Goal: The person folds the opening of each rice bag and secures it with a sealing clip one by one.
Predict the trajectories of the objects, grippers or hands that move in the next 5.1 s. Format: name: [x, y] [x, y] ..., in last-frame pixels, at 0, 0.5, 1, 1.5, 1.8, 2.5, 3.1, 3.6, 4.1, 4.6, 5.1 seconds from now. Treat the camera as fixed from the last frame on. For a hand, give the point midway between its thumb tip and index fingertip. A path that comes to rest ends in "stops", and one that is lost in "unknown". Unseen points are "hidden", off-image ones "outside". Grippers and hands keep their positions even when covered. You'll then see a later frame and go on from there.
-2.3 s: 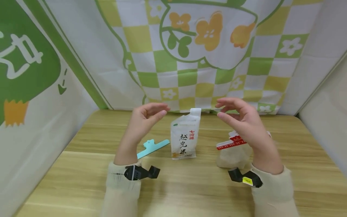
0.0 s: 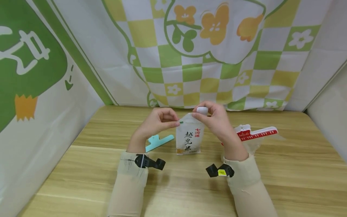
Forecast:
left hand: [174, 123] [174, 122] [178, 124] [175, 121] [177, 121] [178, 124] [179, 124] [179, 124] [183, 121] [183, 123] [179, 125]

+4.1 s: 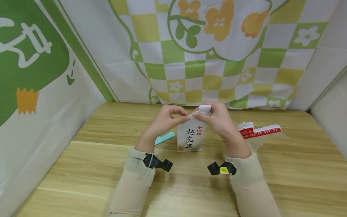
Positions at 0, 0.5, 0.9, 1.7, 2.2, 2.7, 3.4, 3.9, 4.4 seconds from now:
left hand: [185, 118] [184, 120] [180, 122] [181, 121] [179, 120] [169, 118] [152, 127] [153, 132] [152, 133]

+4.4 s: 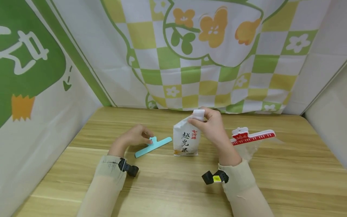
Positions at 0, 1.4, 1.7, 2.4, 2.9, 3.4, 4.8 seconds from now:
teal sealing clip: [153, 146] [153, 149] [152, 152] [149, 144] [148, 138] [151, 137] [160, 132]
left hand: [149, 139] [151, 142] [151, 145] [146, 137] [144, 134] [146, 135] [153, 129]

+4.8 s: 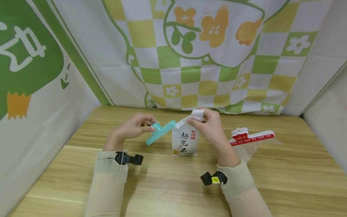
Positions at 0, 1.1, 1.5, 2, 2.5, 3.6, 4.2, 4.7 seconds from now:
teal sealing clip: [160, 132] [168, 130] [171, 128] [171, 127] [173, 126] [179, 122] [181, 120] [182, 119]
left hand: [152, 129] [160, 127] [162, 125] [163, 124] [164, 123] [171, 118] [173, 116] [174, 115]

